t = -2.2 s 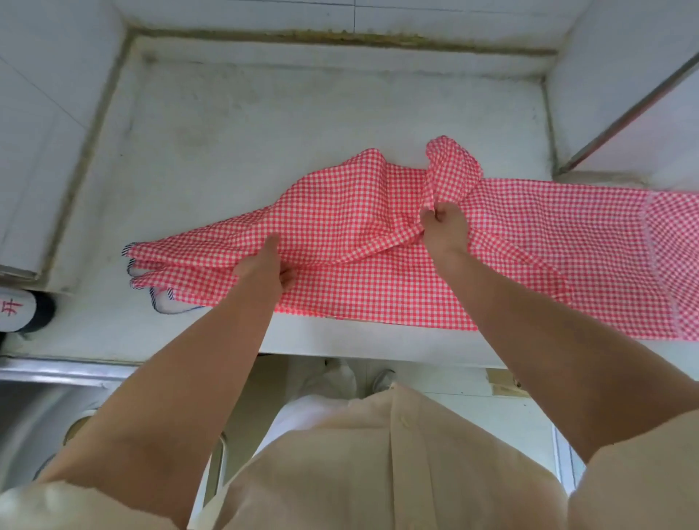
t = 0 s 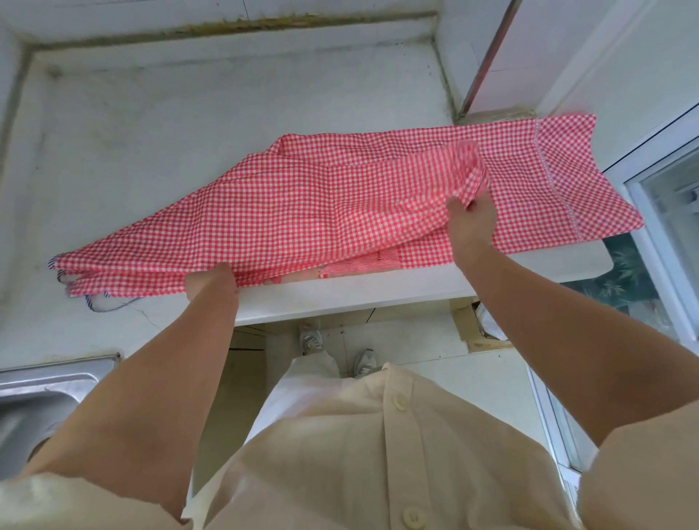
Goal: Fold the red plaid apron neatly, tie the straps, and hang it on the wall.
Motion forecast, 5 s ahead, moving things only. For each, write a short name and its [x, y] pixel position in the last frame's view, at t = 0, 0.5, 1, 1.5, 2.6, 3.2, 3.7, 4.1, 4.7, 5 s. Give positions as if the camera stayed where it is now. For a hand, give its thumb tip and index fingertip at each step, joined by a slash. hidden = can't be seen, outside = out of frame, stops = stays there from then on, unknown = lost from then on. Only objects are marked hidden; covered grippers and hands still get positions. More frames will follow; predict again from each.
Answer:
red plaid apron: [355, 210] [354, 204] [350, 203] [295, 196] [305, 200] [318, 208] [320, 210] [330, 210] [360, 206] [360, 202]
left hand: [219, 267]/[216, 270] [226, 268]/[222, 274] [158, 273]/[169, 278] [98, 282]/[78, 280] [179, 274]/[174, 268] [193, 273]/[190, 270] [220, 269]/[216, 260] [251, 245]/[242, 238] [344, 260]/[337, 227] [345, 257]/[332, 224]
right hand: [450, 204]/[459, 192] [442, 225]/[457, 221] [299, 222]/[293, 212] [138, 278]/[139, 253] [236, 260]/[232, 241] [275, 263]/[276, 263] [272, 268]/[268, 254] [368, 234]/[366, 226] [424, 234]/[436, 221] [352, 241]/[353, 210]

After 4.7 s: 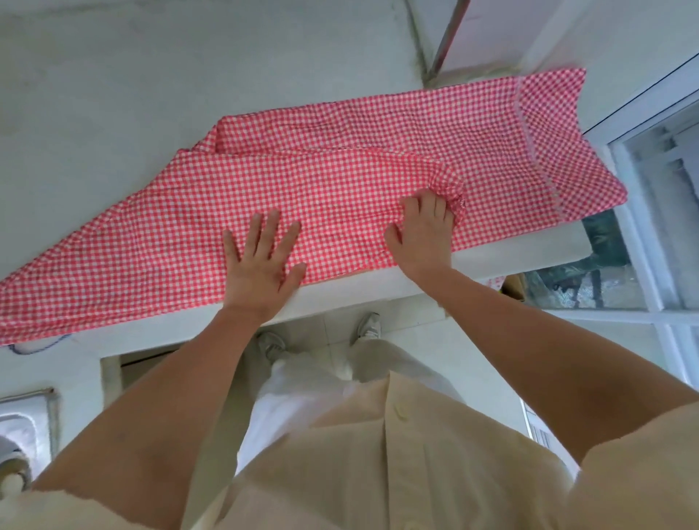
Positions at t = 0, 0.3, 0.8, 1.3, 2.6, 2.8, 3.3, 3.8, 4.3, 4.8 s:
red plaid apron: [317, 197] [315, 192] [297, 192] [291, 205] [410, 173] [432, 184] [409, 190] [222, 190] [212, 149] [262, 158]
left hand: [302, 262]/[292, 222] [303, 259]/[286, 219] [178, 277]/[164, 271] [112, 297]/[132, 304] [385, 224]/[378, 208] [354, 184]/[342, 174] [305, 211]/[294, 218] [143, 287]/[144, 302] [220, 266]/[218, 277] [186, 270]/[141, 262]
right hand: [391, 226]/[405, 208] [310, 239]/[309, 201] [275, 249]/[275, 211] [246, 266]/[240, 227] [379, 174]/[382, 167] [436, 155]/[434, 149] [426, 180]/[426, 176] [213, 184]/[220, 173] [229, 226]/[250, 212] [325, 224]/[325, 221]

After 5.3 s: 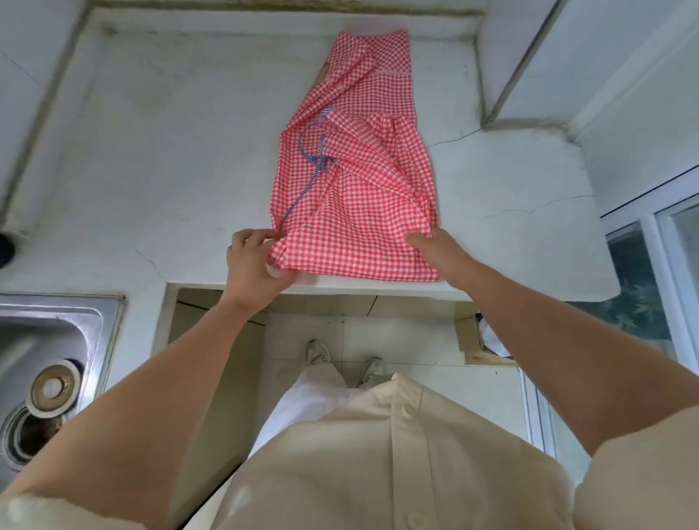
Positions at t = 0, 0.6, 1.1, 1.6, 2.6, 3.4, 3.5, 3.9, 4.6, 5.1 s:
red plaid apron: [358, 166] [358, 164] [346, 184] [343, 185] [337, 182] [333, 173] [334, 174] [335, 160] [333, 149] [336, 149]
left hand: [302, 266]/[288, 249] [298, 249]/[286, 234] [289, 264]/[277, 264] [272, 190]/[270, 186] [328, 143]/[317, 149] [316, 152]/[311, 165] [311, 166]/[305, 173] [318, 142]/[302, 150] [284, 121]/[291, 135] [302, 113]/[301, 126]
right hand: [404, 230]/[406, 226] [415, 232]/[419, 241] [408, 232]/[407, 236] [393, 175]/[406, 159] [364, 174]/[374, 157] [357, 129]/[356, 127] [354, 135]/[356, 140] [365, 92]/[367, 92] [363, 105]/[363, 111] [371, 87]/[374, 113]

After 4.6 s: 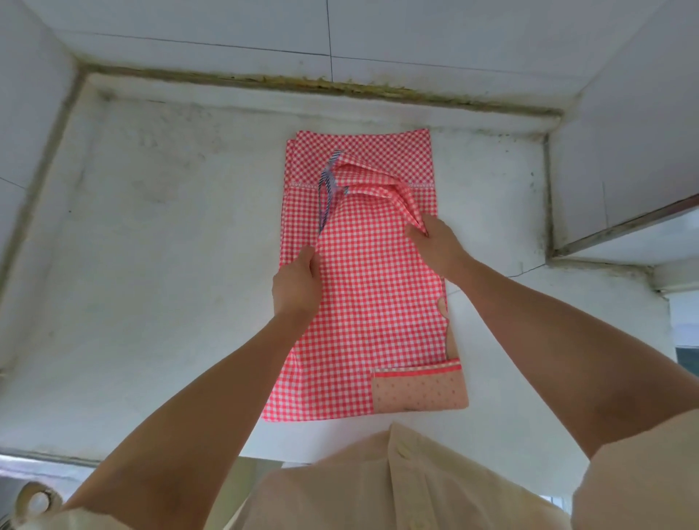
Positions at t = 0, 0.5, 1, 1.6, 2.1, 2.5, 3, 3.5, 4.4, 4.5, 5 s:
red plaid apron: [366, 279] [369, 270] [362, 260] [360, 269] [359, 295] [362, 324] [365, 376] [373, 403] [370, 358] [365, 353] [359, 347]
left hand: [310, 252]/[318, 263] [331, 230]/[329, 248] [320, 230]/[300, 211] [358, 358]/[339, 313] [333, 412]/[337, 375] [318, 439]/[323, 415] [313, 482]/[308, 457] [228, 486]/[297, 433] [307, 395]/[307, 398] [303, 394]/[306, 387] [321, 413]/[309, 382]
right hand: [406, 225]/[404, 224] [415, 198]/[414, 216] [414, 214]/[423, 212] [391, 341]/[397, 295] [395, 422]/[404, 341] [428, 431]/[413, 385] [430, 463]/[426, 423] [474, 424]/[462, 406] [435, 421]/[440, 399] [444, 410]/[452, 393] [443, 369]/[454, 360]

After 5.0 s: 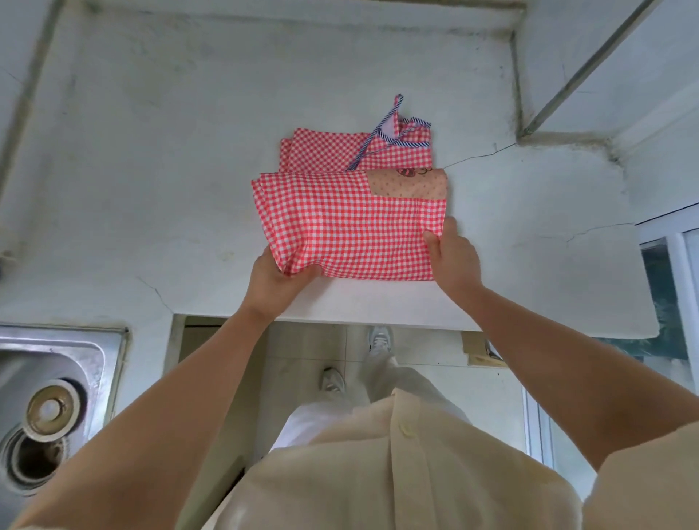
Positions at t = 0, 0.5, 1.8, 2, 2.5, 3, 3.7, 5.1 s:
red plaid apron: [352, 210] [354, 197] [349, 202] [347, 209] [361, 222] [355, 225] [358, 232] [361, 211]
left hand: [320, 264]/[307, 244] [305, 239]/[299, 246] [364, 222]/[347, 196] [375, 243]/[348, 211] [340, 254]/[362, 210] [365, 250]/[356, 222] [374, 258]/[361, 228] [341, 227]/[325, 220]
right hand: [428, 227]/[438, 226] [422, 226]/[430, 221] [410, 234]/[412, 239] [382, 270]/[383, 275] [429, 226]/[454, 242] [429, 255]/[442, 267] [397, 244]/[411, 264] [400, 225]/[392, 201]

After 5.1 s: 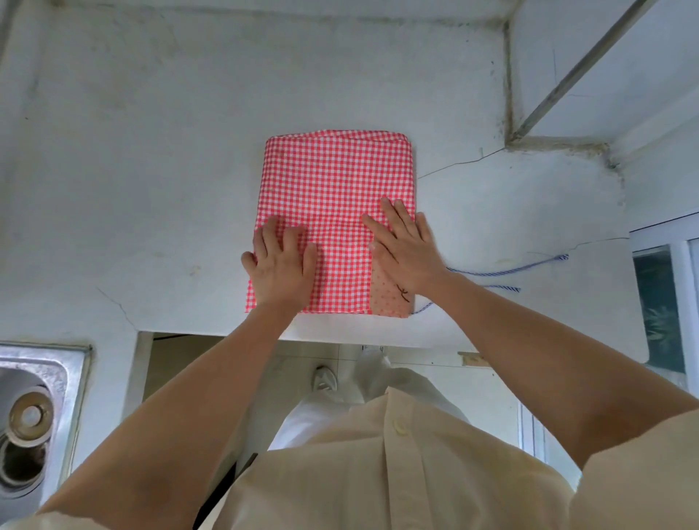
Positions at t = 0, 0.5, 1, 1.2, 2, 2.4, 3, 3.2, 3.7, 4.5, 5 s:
red plaid apron: [333, 224] [329, 224] [326, 238] [329, 200] [341, 253] [341, 226] [340, 228] [337, 228] [340, 222] [332, 239] [331, 242]
left hand: [310, 243]/[296, 232] [288, 213]/[265, 211] [286, 232]/[278, 229] [279, 203]/[278, 194] [289, 275]/[298, 263] [285, 262]/[282, 276] [271, 211]/[269, 252] [261, 212]/[246, 195] [364, 230]/[352, 192] [307, 292]/[326, 256] [315, 309]/[320, 254]
right hand: [373, 240]/[368, 212] [369, 220]/[384, 212] [367, 236]/[367, 233] [374, 207]/[369, 194] [392, 247]/[385, 234] [398, 253]/[395, 255] [409, 202]/[414, 236] [407, 198]/[413, 225] [404, 191]/[412, 197] [361, 245]/[333, 230] [377, 290]/[357, 250]

